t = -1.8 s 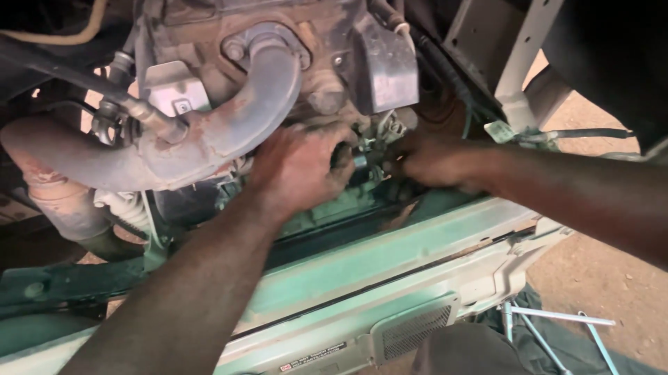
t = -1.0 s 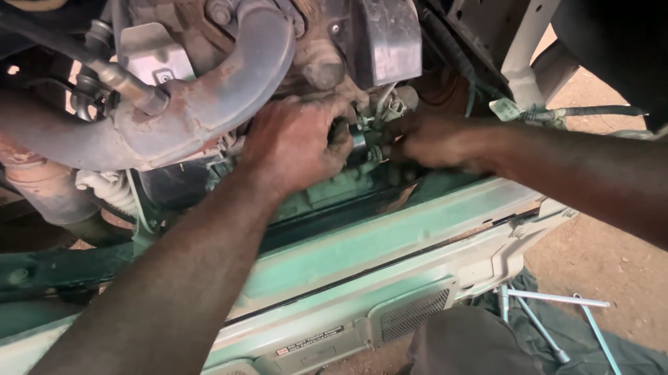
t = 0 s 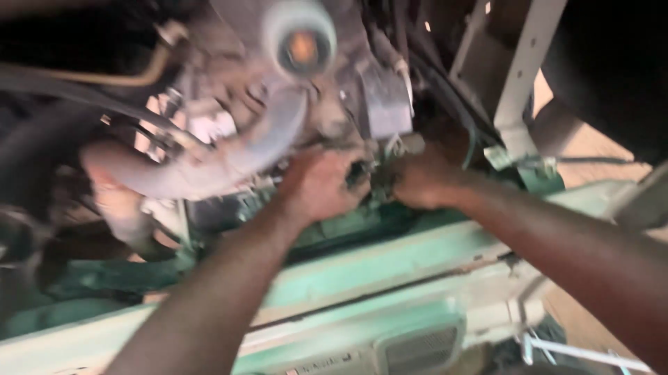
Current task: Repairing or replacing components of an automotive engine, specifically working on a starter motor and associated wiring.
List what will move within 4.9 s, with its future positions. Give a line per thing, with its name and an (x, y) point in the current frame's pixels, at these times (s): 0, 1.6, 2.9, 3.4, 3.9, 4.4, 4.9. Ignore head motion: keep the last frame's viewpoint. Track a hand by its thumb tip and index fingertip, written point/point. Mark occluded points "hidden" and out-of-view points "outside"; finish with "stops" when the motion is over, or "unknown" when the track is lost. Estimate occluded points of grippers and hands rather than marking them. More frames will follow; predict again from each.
silver ring spanner: hidden hidden hidden hidden (555, 211) (475, 197) (433, 202)
left hand: (368, 180)/(366, 156) (391, 187)/(385, 174) (380, 183)/(378, 170) (381, 179)/(386, 163) (381, 164)/(391, 157) (384, 189)/(385, 169) (385, 182)/(381, 169)
right hand: (395, 187)/(381, 179) (429, 196)/(419, 174) unknown

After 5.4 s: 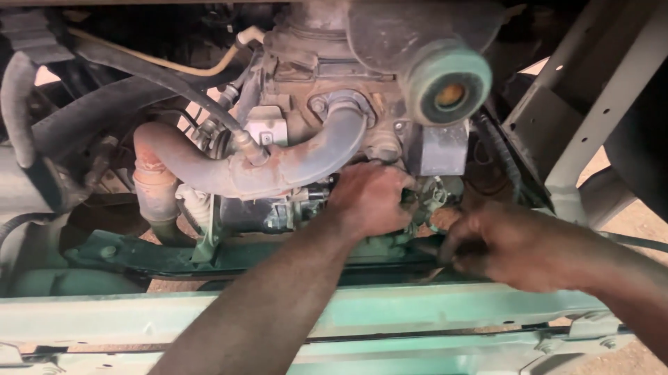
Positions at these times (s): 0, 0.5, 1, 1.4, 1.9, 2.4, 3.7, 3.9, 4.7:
silver ring spanner: (438, 248) (446, 205) (454, 178) (453, 181) (459, 215) (462, 246) (468, 218) (466, 244) (456, 193)
left hand: (410, 212)/(412, 191) (406, 214)/(413, 193) (411, 219)/(409, 207) (407, 218)/(398, 217) (410, 220)/(404, 207) (409, 221)/(400, 206) (408, 214)/(404, 201) stops
right hand: (457, 271)/(449, 266) (445, 208)/(451, 198) (439, 187)/(472, 142) (427, 197)/(430, 202) (436, 232)/(432, 224) (449, 276)/(454, 268) (445, 231)/(443, 238) (448, 271)/(450, 268) (432, 205)/(432, 204)

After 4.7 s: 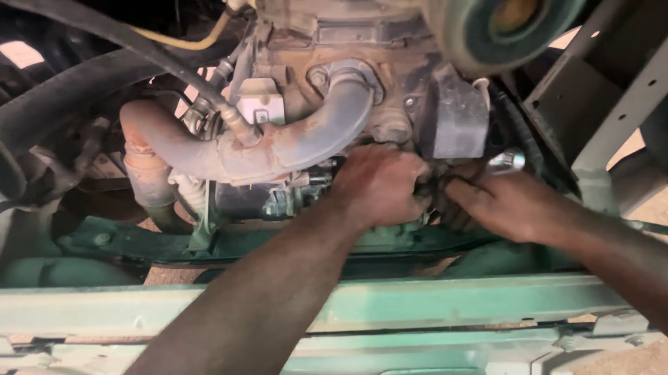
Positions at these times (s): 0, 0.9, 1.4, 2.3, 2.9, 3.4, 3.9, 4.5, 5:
silver ring spanner: (475, 180) (479, 191) (493, 180) (479, 236) (488, 205) (492, 189) (472, 172) (473, 171) (471, 190)
left hand: (423, 200)/(415, 186) (422, 205)/(414, 186) (428, 200)/(421, 177) (424, 204)/(418, 186) (431, 224)/(423, 200) (457, 239)/(416, 205) (442, 192)/(428, 174) (455, 198)/(446, 174) (442, 213)/(437, 196)
right hand: (448, 193)/(447, 191) (447, 204)/(444, 207) (456, 187)/(455, 197) (465, 264)/(460, 228) (463, 223)/(464, 203) (525, 126)/(531, 117) (571, 66)/(587, 45) (551, 64)/(614, 34) (470, 169)/(479, 169)

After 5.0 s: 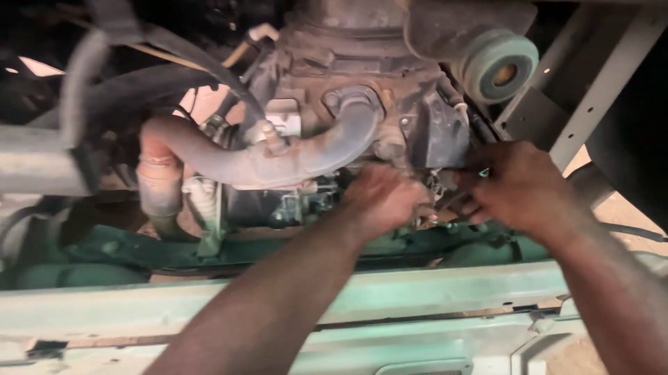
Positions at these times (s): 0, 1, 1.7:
silver ring spanner: (454, 195) (459, 247) (451, 232)
left hand: (430, 217)/(425, 203) (425, 203)/(413, 195) (421, 206)/(428, 179)
right hand: (453, 177)/(460, 178) (472, 246)/(468, 239) (517, 174)/(516, 209)

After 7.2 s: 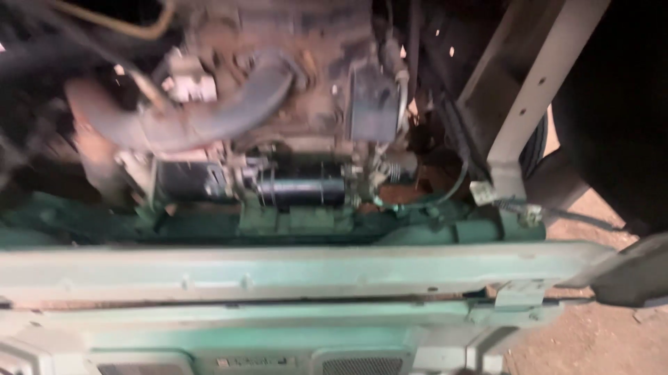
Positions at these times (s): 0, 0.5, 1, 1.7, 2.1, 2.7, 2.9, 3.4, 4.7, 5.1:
silver ring spanner: hidden hidden (432, 336) (419, 226) (393, 235) (371, 211) (370, 223) (370, 195) (372, 231) (374, 237)

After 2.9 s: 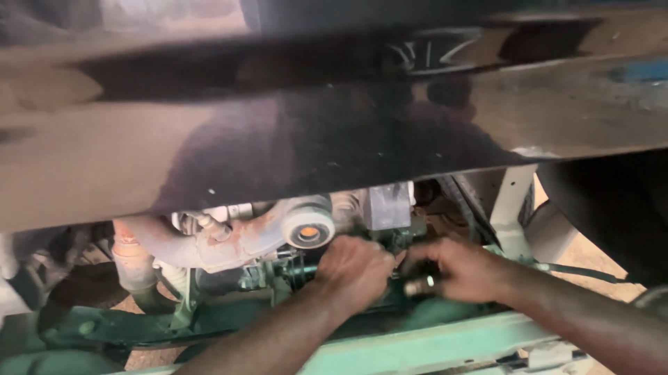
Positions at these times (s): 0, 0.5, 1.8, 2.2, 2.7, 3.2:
silver ring spanner: (414, 283) (414, 260) (425, 301) (428, 306) (427, 295) (428, 279)
left hand: (376, 274)/(370, 276) (380, 271)/(377, 274) (389, 277)/(384, 274) (389, 282)/(388, 277) (402, 271)/(396, 272) (399, 274)/(393, 273)
right hand: (407, 296)/(399, 280) (406, 269)/(408, 265) (419, 306)/(418, 295) (419, 333)/(415, 310) (426, 318)/(418, 290) (444, 304)/(429, 280)

